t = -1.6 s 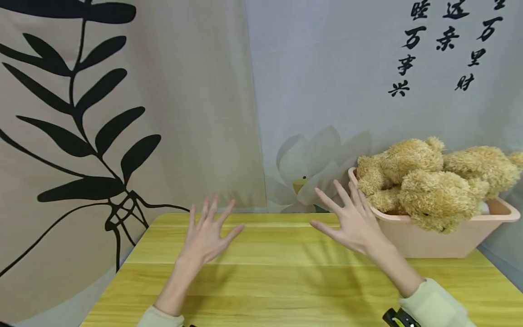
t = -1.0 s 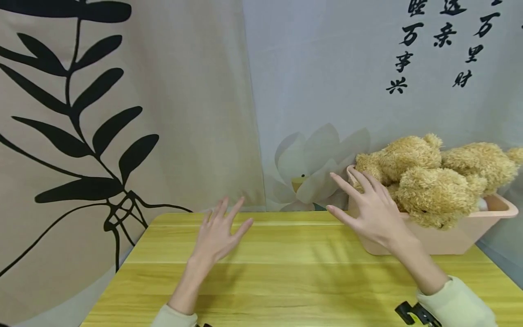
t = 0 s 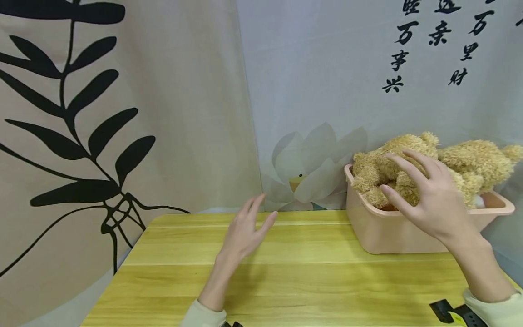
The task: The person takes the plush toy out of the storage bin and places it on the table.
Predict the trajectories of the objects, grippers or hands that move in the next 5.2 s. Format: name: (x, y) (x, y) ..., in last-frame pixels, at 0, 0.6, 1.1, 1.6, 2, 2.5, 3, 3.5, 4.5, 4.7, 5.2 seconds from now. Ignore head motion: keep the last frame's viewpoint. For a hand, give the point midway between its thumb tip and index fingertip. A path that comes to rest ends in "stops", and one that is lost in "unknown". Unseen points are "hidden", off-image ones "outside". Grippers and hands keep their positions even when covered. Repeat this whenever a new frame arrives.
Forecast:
pink plastic storage bin: (425, 221) (425, 221) (425, 221) (425, 221) (425, 221) (428, 221) (434, 221) (419, 221) (380, 223) (375, 222) (370, 221)
tan teddy bear: (421, 192) (421, 192) (421, 192) (421, 192) (421, 192) (421, 192) (421, 192) (421, 192) (379, 195) (372, 194) (367, 193)
left hand: (266, 203) (285, 203) (301, 203) (316, 202) (327, 200) (342, 194) (379, 190) (400, 189) (377, 200) (368, 200) (360, 198)
right hand: (380, 172) (422, 174) (463, 183) (476, 190) (465, 204) (464, 210) (462, 211) (446, 214) (404, 216) (396, 216) (391, 215)

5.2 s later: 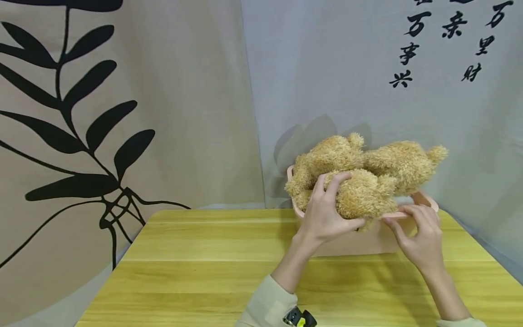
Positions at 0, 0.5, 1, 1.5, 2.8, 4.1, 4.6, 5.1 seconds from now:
tan teddy bear: (357, 193) (355, 189) (353, 186) (350, 177) (297, 145) (230, 158) (229, 180) (237, 199)
left hand: (354, 198) (354, 195) (351, 190) (344, 180) (270, 140) (212, 145) (221, 157) (230, 169)

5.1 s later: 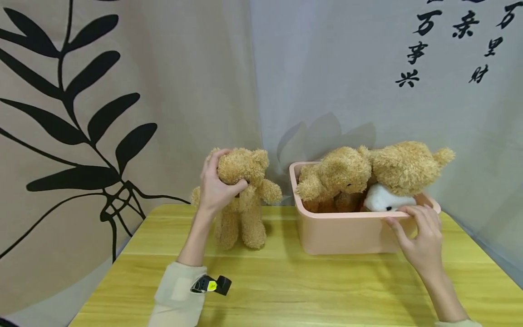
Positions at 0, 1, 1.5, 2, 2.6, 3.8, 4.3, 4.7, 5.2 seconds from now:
tan teddy bear: (241, 195) (249, 207) (250, 208) (249, 201) stops
left hand: (233, 166) (244, 181) (251, 186) (241, 175) (245, 175) (240, 171) (237, 169) (243, 166) (264, 161)

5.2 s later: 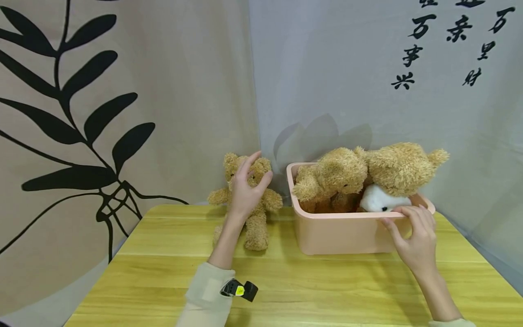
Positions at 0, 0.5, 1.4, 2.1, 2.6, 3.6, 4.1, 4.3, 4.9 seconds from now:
tan teddy bear: (333, 179) (333, 179) (333, 179) (333, 179) (340, 178) (337, 176) (336, 167) (334, 161) (327, 146)
left hand: (262, 161) (289, 164) (318, 170) (331, 167) (337, 166) (326, 166) (322, 156) (323, 149) (313, 135)

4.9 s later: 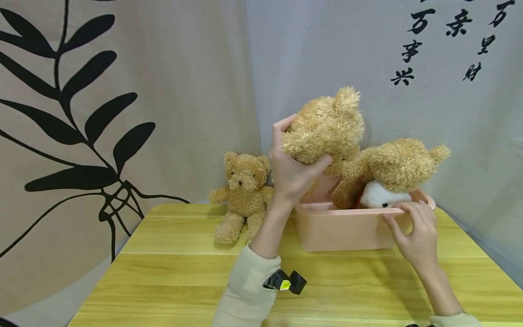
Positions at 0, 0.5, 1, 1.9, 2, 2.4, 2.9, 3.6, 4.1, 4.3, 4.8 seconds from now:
tan teddy bear: (324, 144) (313, 135) (298, 145) (241, 156) (233, 158) (214, 164) (192, 174) (177, 195) (178, 201) stops
left hand: (312, 133) (299, 129) (288, 133) (230, 139) (222, 140) (201, 144) (181, 152) (165, 168) (163, 176) (162, 179) (168, 179)

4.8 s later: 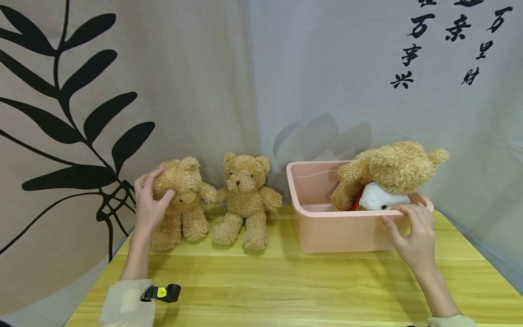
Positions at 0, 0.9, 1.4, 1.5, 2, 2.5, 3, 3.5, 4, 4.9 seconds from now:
left hand: (166, 179) (165, 171) (172, 180) (175, 181) (174, 175) (179, 174) (180, 171) (175, 173) (177, 176) (201, 173)

